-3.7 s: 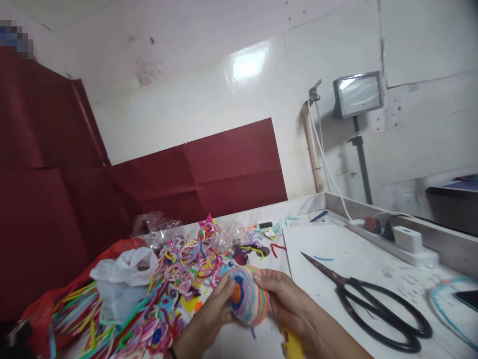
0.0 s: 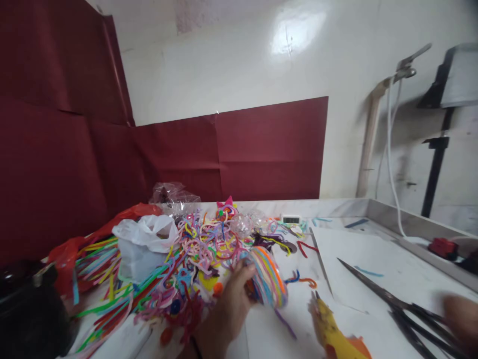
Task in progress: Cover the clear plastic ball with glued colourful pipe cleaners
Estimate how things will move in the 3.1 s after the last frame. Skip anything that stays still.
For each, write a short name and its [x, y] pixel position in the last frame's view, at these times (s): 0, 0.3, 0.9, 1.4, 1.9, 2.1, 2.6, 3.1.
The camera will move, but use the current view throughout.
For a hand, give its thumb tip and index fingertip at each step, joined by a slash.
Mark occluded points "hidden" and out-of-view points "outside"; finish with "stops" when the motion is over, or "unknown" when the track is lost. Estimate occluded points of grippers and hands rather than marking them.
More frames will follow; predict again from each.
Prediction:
plastic ball wrapped in colourful pipe cleaners: [264, 277] [286, 309] [284, 298] [281, 296] [280, 298] [283, 305] [278, 292] [291, 297]
long red pipe cleaner: hidden hidden hidden [238, 236] [246, 215] [256, 222] [291, 250] [297, 256]
left hand: [254, 266]/[257, 253] [271, 301]/[286, 281] [277, 318]/[291, 286] [268, 293]/[281, 275] [277, 305]/[271, 272] [280, 325]/[271, 274] [267, 278]/[261, 258] [265, 276]/[263, 256]

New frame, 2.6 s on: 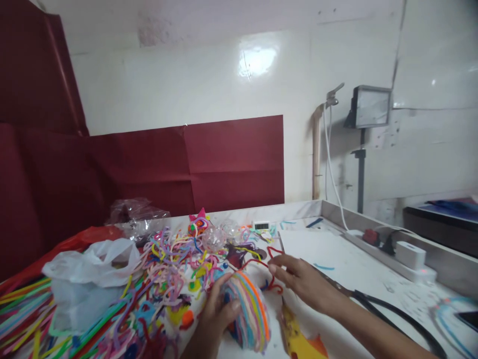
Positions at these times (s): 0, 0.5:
plastic ball wrapped in colourful pipe cleaners: [246, 310] [256, 314]
right hand: [268, 269]/[269, 274] [269, 344]/[273, 337]

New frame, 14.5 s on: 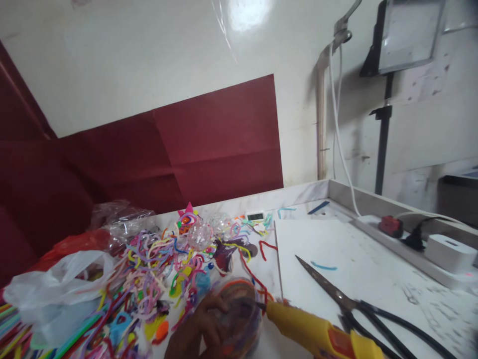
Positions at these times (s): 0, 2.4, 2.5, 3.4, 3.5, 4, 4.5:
plastic ball wrapped in colourful pipe cleaners: hidden [191, 285] [195, 286] [219, 311] [216, 317] [219, 328] [221, 337]
long red pipe cleaner: [254, 278] [254, 278] [254, 278] [235, 284] [239, 283] [235, 288] [238, 291]

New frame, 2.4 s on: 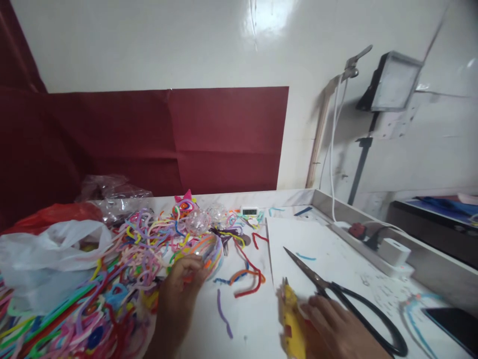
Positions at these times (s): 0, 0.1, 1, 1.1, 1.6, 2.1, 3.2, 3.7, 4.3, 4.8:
plastic ball wrapped in colourful pipe cleaners: [202, 257] [205, 258] [225, 280] [228, 282] [231, 290] [233, 297] [229, 298] [227, 296] [230, 300] [232, 303]
long red pipe cleaner: [258, 276] [258, 276] [244, 258] [248, 257] [241, 262] [243, 264] [241, 283] [249, 289] [267, 319] [256, 317]
left hand: [204, 267]/[201, 272] [205, 268]/[202, 273] [220, 278]/[222, 273] [221, 281]/[225, 278] [223, 287]/[228, 284] [224, 285]/[227, 290] [220, 287]/[213, 303] [220, 285]/[215, 300] [223, 288]/[217, 304] [220, 292]/[215, 306]
right hand: [310, 334]/[291, 308] [298, 318]/[283, 306] [248, 266]/[247, 274] [247, 270]/[245, 277] [245, 278]/[244, 284] [246, 279]/[245, 289] [242, 288]/[240, 288] [241, 284]/[245, 291] [238, 301]/[244, 293] [246, 302]/[236, 300]

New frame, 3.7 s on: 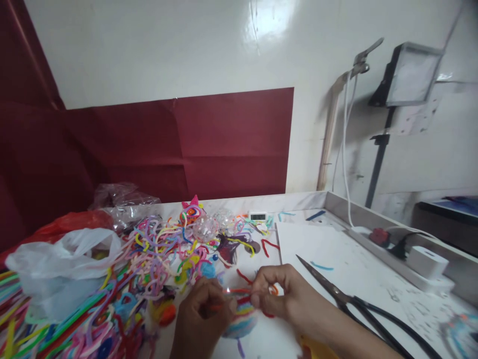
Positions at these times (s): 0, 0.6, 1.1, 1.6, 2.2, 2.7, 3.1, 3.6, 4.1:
plastic ball wrapped in colourful pipe cleaners: [238, 312] [241, 317] [243, 320] [247, 315] [252, 300] [268, 297] [267, 311] [268, 317] [267, 318]
long red pipe cleaner: [261, 305] [283, 342] [271, 338] [270, 329] [277, 319] [294, 316] [290, 326] [291, 330] [291, 331]
left hand: [230, 299]/[225, 316] [233, 302]/[227, 320] [230, 307]/[226, 323] [230, 309]/[225, 320] [241, 301]/[241, 316] [259, 291]/[263, 299] [258, 301]/[258, 305] stops
right hand: [252, 299]/[257, 307] [250, 320]/[257, 309] [259, 319]/[247, 316] [262, 317]/[248, 318] [275, 309]/[265, 318] [285, 297]/[275, 301] [280, 307]/[272, 308] stops

